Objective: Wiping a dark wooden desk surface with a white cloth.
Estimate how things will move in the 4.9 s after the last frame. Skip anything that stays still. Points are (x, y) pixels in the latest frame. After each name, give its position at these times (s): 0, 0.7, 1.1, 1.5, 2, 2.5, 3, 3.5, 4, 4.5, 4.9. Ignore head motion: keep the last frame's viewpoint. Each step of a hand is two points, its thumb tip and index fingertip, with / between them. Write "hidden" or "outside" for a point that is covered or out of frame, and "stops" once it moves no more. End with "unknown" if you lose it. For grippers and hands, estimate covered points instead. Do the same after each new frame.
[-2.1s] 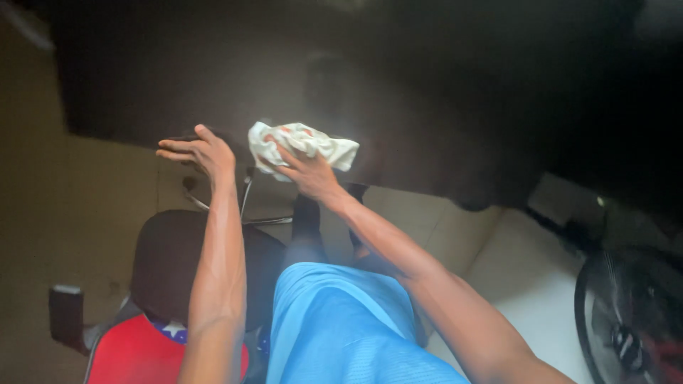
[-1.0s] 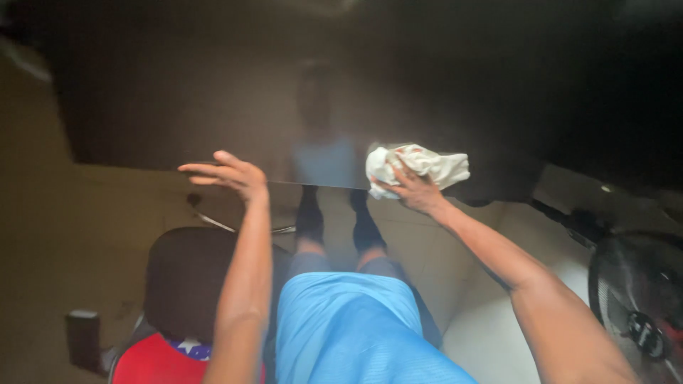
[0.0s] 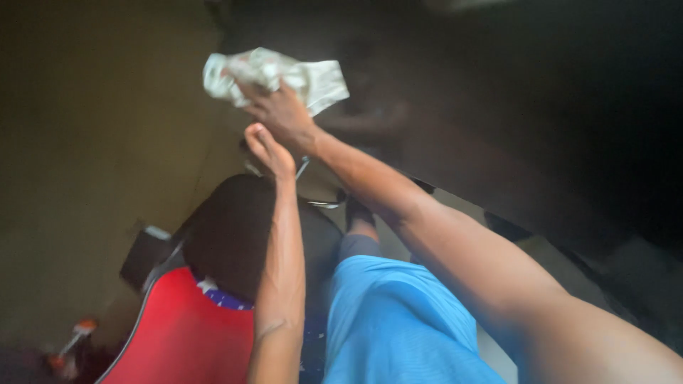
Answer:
white cloth: (274, 81) (438, 143) (587, 176) (655, 123) (535, 178) (559, 84) (528, 171) (517, 182) (509, 180) (533, 179) (596, 127)
left hand: (258, 129)/(262, 126) (360, 135)/(336, 139) (343, 137)/(329, 155) (345, 146)/(332, 171) (362, 155)/(365, 157) (372, 154)/(378, 159) (366, 148)/(365, 151) (365, 144)/(366, 146) (365, 148)/(360, 152) (369, 149)/(348, 174) (367, 148)/(348, 171)
right hand: (256, 121)/(242, 98) (412, 174)/(407, 144) (545, 197)/(580, 159) (616, 125)/(673, 106) (493, 189)/(530, 154) (514, 100)/(555, 51) (509, 180)/(515, 147) (499, 203)/(503, 174) (503, 178)/(516, 145) (496, 187)/(524, 155) (531, 123)/(575, 88)

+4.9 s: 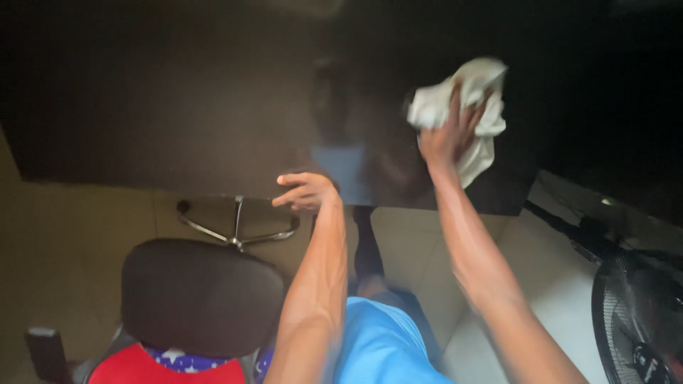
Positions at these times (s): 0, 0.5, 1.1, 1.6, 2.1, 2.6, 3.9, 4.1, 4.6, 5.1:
white cloth: (463, 112) (390, 152) (319, 64) (497, 116) (186, 82) (513, 156) (529, 139) (510, 167) (516, 93) (526, 56)
left hand: (281, 177)/(271, 203) (259, 168)/(216, 178) (134, 113)/(94, 115) (141, 112)/(97, 113) (144, 124)/(95, 120) (129, 131)/(88, 130) (392, 106)/(353, 37) (373, 64)/(377, 40) (371, 127)/(356, 65) (388, 137)/(362, 53)
right hand: (414, 120)/(435, 83) (376, 187)/(364, 161) (287, 93)/(291, 66) (476, 103)/(497, 107) (191, 102)/(185, 56) (484, 155)/(499, 138) (495, 150)/(535, 120) (476, 177)/(511, 153) (483, 90)/(529, 62) (480, 70)/(514, 43)

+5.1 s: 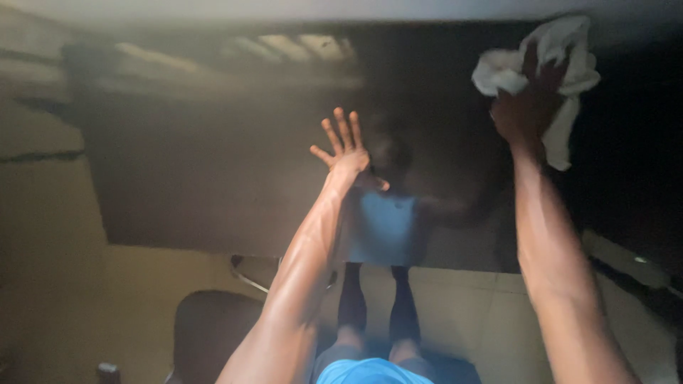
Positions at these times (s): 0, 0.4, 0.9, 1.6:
white cloth: (544, 77) (512, 228) (569, 89) (562, 183)
left hand: (388, 193)/(346, 115) (388, 187)/(343, 109) (386, 188)/(343, 112) (355, 147)/(337, 117)
right hand: (490, 101)/(526, 66) (474, 245)/(505, 213) (545, 118)/(557, 115) (548, 193)/(563, 184)

